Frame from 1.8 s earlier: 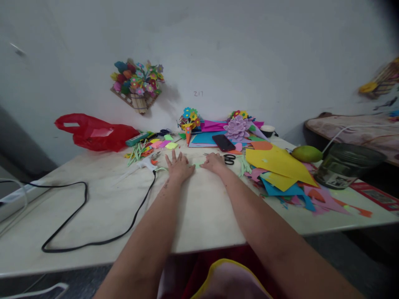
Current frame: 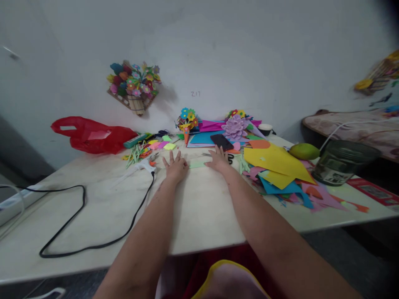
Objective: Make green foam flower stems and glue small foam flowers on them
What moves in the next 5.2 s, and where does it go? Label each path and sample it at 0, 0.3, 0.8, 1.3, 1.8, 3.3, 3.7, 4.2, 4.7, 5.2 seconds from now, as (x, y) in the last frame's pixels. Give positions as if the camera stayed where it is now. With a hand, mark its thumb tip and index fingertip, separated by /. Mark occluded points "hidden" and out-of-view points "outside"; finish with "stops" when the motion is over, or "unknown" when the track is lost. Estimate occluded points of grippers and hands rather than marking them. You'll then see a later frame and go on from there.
light green foam strip: (196, 165) (194, 166) (195, 167) (192, 168) (188, 168) (185, 168) (185, 168) (184, 168) (190, 169) (186, 168)
left hand: (187, 166)/(186, 167) (187, 166)/(186, 167) (188, 167)/(185, 168) (189, 167)/(187, 168) (184, 167)/(180, 169) (177, 165)/(170, 167) (175, 166)/(161, 164) (172, 161)/(166, 160) (188, 165)/(182, 157) (177, 167)/(173, 160)
right hand: (205, 164)/(209, 151) (200, 164)/(206, 152) (203, 164)/(207, 153) (195, 165)/(192, 159) (191, 166)/(193, 158) stops

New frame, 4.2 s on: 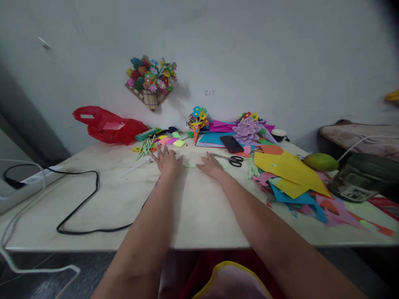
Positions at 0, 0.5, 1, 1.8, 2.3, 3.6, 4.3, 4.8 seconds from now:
light green foam strip: (192, 165) (198, 167) (194, 165) (196, 165) stops
left hand: (181, 157)/(175, 156) (196, 163)/(190, 155) (186, 164)/(182, 156) (192, 162)/(194, 160) (194, 165)/(195, 164) (195, 166)/(195, 165) stops
right hand: (197, 165)/(202, 158) (198, 164)/(201, 157) (198, 164)/(201, 157) (198, 164)/(200, 157) (203, 165)/(200, 158) (205, 166)/(205, 167) stops

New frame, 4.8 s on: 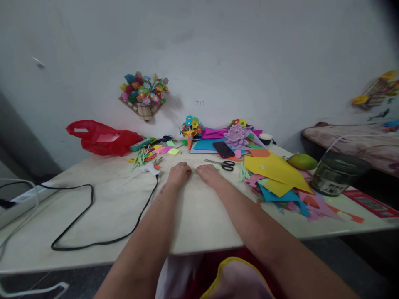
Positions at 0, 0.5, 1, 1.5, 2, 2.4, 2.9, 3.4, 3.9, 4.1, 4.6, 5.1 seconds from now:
left hand: (189, 172)/(191, 173) (191, 172)/(191, 172) (191, 170)/(191, 171) (190, 172)/(190, 173) (190, 171)/(189, 172) (190, 171)/(187, 172) (189, 172)/(184, 174) (187, 171)/(183, 174) (187, 172)/(179, 172) (184, 173)/(177, 173) (187, 167)/(189, 165) (192, 171)/(190, 170)
right hand: (201, 171)/(198, 174) (200, 171)/(197, 173) (200, 170)/(196, 171) (198, 170)/(197, 172) (196, 171)/(197, 172) (195, 170)/(197, 172) (194, 170)/(198, 172) (194, 170)/(198, 172) (193, 171)/(198, 173) (193, 171)/(198, 173) (193, 171)/(196, 171) (198, 173)/(201, 175)

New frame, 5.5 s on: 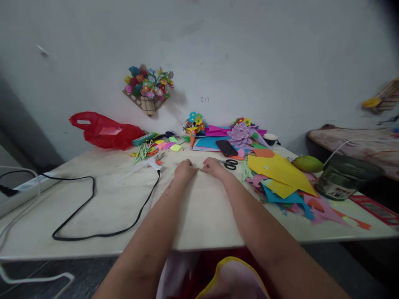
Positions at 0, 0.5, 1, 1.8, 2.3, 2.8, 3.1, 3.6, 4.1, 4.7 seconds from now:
left hand: (198, 169)/(192, 167) (200, 169)/(192, 166) (195, 168)/(192, 163) (196, 168)/(191, 164) (197, 168)/(191, 164) (197, 168)/(191, 164) (197, 168)/(191, 163) (196, 168)/(190, 162) (190, 167)/(184, 165) (192, 167)/(185, 168)
right hand: (202, 169)/(205, 172) (206, 169)/(209, 170) (199, 168)/(201, 171) (207, 169)/(210, 170) (210, 169)/(213, 170) unknown

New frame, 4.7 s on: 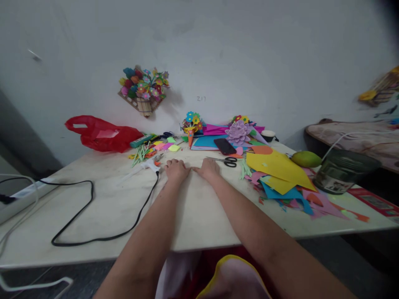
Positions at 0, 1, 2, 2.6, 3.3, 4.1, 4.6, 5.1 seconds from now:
left hand: (190, 167)/(184, 168) (188, 168)/(182, 170) (187, 165)/(185, 168) (181, 170)/(177, 171) (179, 175)/(179, 173) (179, 171)/(180, 170) (180, 174)/(180, 173) (181, 174)/(179, 174)
right hand: (193, 166)/(204, 162) (215, 167)/(209, 164) (195, 169)/(191, 168) (189, 171)/(190, 171) (190, 171)/(189, 171) (191, 172)/(188, 169) (188, 171)/(189, 171) (187, 170)/(190, 171)

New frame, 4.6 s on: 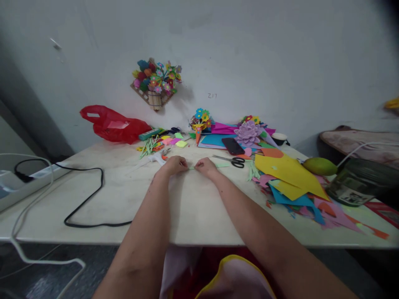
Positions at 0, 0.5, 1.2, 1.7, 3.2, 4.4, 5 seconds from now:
left hand: (187, 169)/(186, 168) (187, 170)/(185, 170) (189, 163)/(186, 163) (191, 162)/(187, 162) unknown

